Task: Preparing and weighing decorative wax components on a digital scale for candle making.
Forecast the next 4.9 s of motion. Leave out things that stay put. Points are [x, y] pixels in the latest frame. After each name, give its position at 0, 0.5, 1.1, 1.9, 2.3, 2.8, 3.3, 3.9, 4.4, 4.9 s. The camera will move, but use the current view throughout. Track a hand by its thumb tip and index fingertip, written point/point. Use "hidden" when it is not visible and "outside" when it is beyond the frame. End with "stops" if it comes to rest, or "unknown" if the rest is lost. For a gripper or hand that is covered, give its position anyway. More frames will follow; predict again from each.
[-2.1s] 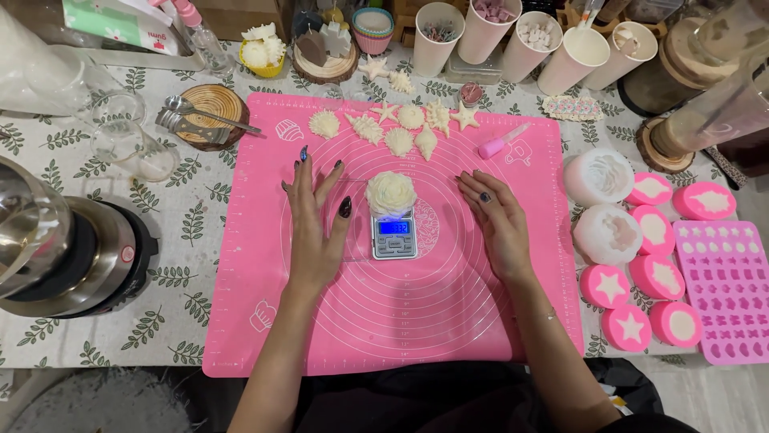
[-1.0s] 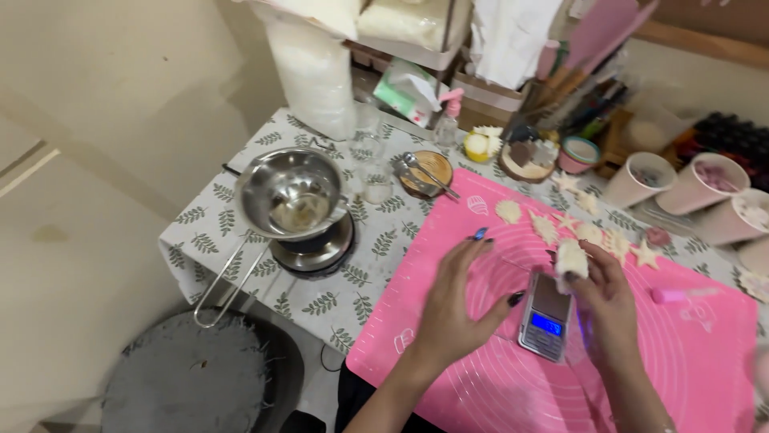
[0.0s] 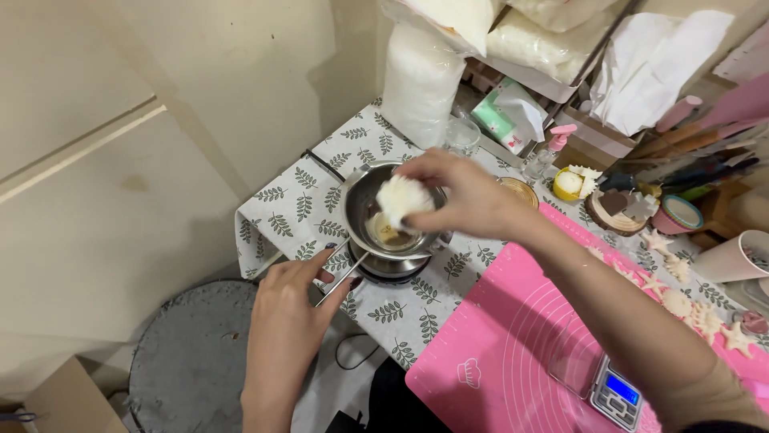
white wax flower: [404, 201] [389, 227] stops
left hand: [345, 286]/[328, 253] [342, 286]/[325, 250] [340, 284]/[323, 249] [331, 271]/[317, 239] [331, 272]/[318, 240] [332, 274]/[316, 238] [336, 282]/[310, 244] [325, 281]/[312, 247] [327, 273]/[312, 247] [328, 272]/[313, 245]
right hand: [412, 209]/[400, 168] [394, 225]/[389, 201] [434, 212]/[395, 209] [427, 301]/[420, 277] [417, 303]/[411, 278] stops

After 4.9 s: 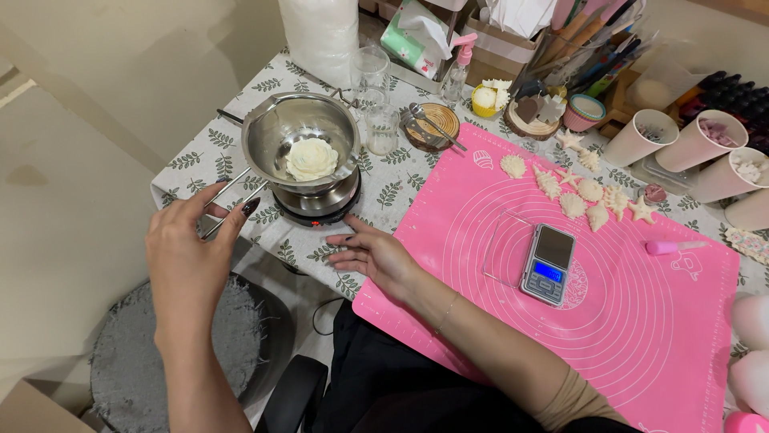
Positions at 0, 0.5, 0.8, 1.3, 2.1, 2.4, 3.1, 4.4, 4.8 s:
spiky wax conch shell: [615, 200] [615, 200] [615, 200] [604, 201] [612, 186] [584, 191] [562, 217] [580, 211] [613, 178]
left hand: [242, 210]/[222, 186] [247, 224]/[190, 176] [388, 242]/[395, 223] [521, 220]/[536, 205] [534, 199]/[530, 168] [554, 207]/[551, 173] [543, 200]/[536, 177] [548, 189]/[539, 167] [529, 171]/[528, 155]
right hand: [354, 238]/[352, 215] [371, 250]/[362, 230] [488, 261]/[474, 254] [603, 219]/[607, 209] [604, 197]/[623, 185] [594, 205]/[599, 185] [576, 230]/[580, 204] [602, 225]/[593, 221] [628, 191]/[629, 193]

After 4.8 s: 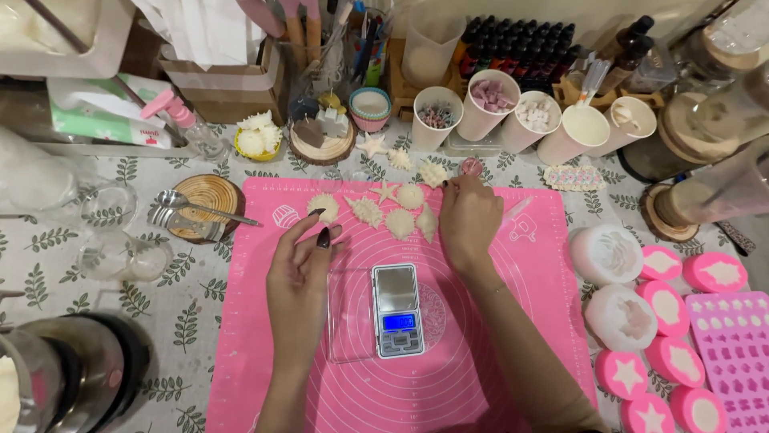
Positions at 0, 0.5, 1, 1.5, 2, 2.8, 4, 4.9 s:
round wax scallop shell: [410, 196] [408, 191] [413, 191] [352, 269] [147, 396] outside outside outside
left hand: [323, 246]/[317, 218] [310, 249]/[305, 231] [327, 262]/[317, 239] [336, 291]/[334, 256] outside/[129, 396] outside outside outside
right hand: [449, 186]/[452, 186] [416, 199]/[418, 181] [410, 204]/[424, 178] [365, 281]/[360, 258] [359, 278]/[345, 280] [290, 321]/[287, 316] [244, 368]/[247, 356] [267, 354]/[261, 341]

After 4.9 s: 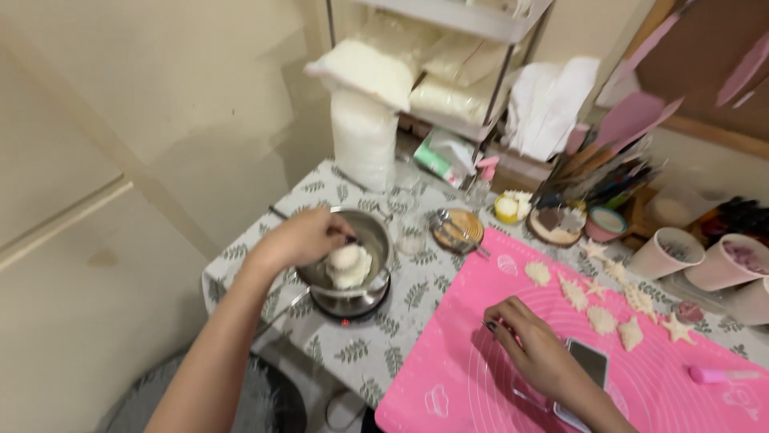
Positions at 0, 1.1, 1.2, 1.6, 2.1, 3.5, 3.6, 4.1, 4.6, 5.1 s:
round wax scallop shell: [345, 255] [339, 238] stops
clear zip bag of wax pellets: [463, 58] [463, 58] [463, 58] [464, 57] [468, 46] [511, 328] [509, 331] [502, 335] [499, 330] [491, 328]
left hand: [342, 242]/[348, 235] [345, 237]/[344, 214] [347, 238]/[347, 214] [347, 245]/[347, 220] [346, 229]/[347, 203] [542, 366]/[543, 315] [540, 374]/[544, 327] [535, 378]/[539, 338] [535, 354]/[534, 330] [462, 303]/[476, 309]
right hand: [496, 327]/[491, 318] [451, 108]/[442, 125] [452, 82]/[444, 92] [443, 54]/[433, 63] outside [554, 355]/[538, 353] [554, 356]/[536, 355] [540, 367]/[529, 366] [531, 363]/[523, 363] [537, 352]/[520, 354]

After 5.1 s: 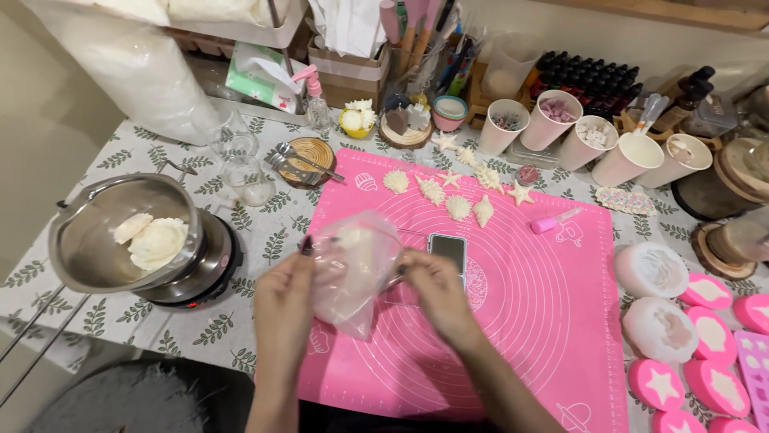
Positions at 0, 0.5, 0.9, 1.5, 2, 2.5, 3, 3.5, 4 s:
clear zip bag of wax pellets: [350, 267] [293, 217] [315, 235] [312, 250] [319, 265] [337, 275] stops
stack of colorful silicone cupcake liners: [449, 113] [449, 113] [449, 113] [436, 108] [436, 115] [440, 113] [390, 172] [393, 182] [390, 181]
pink silicone cupcake liner: [447, 124] [447, 124] [447, 124] [433, 118] [435, 126] [435, 119] [382, 182] [375, 181] [374, 182]
left hand: [310, 253]/[332, 252] [233, 230]/[224, 191] [316, 239]/[306, 209] [344, 249]/[326, 208] [356, 267]/[325, 210] [360, 240]/[342, 192] [367, 190]/[361, 156] [386, 200]/[367, 158] [375, 209]/[371, 167]
right hand: [407, 269]/[391, 277] [369, 201]/[353, 213] [396, 211]/[383, 223] [433, 112]/[445, 100] [445, 116]/[450, 115] [450, 111]/[452, 113] [409, 176]/[402, 187] [402, 211]/[401, 206] [397, 208]/[393, 192]

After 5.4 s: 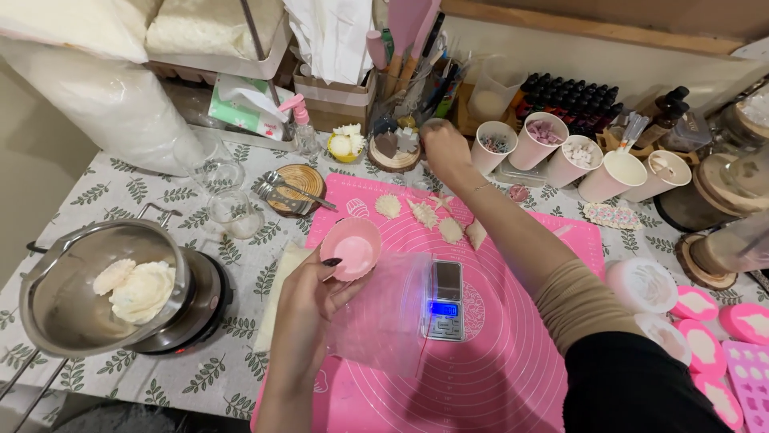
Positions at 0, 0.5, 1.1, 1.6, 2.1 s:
clear zip bag of wax pellets: [340, 309] [340, 309] [327, 301] [322, 298] [361, 256]
stack of colorful silicone cupcake liners: [428, 130] [439, 142] stops
pink silicone cupcake liner: [351, 248] [366, 250] [449, 281] hidden hidden
left hand: [328, 262]/[351, 241] [349, 268]/[347, 230] [409, 343]/[416, 319] [364, 319]/[355, 270] [351, 288]/[342, 240]
right hand: [433, 146]/[430, 135] [417, 192]/[403, 188] [467, 264]/[465, 261] [393, 305]/[380, 297] [307, 296]/[293, 286]

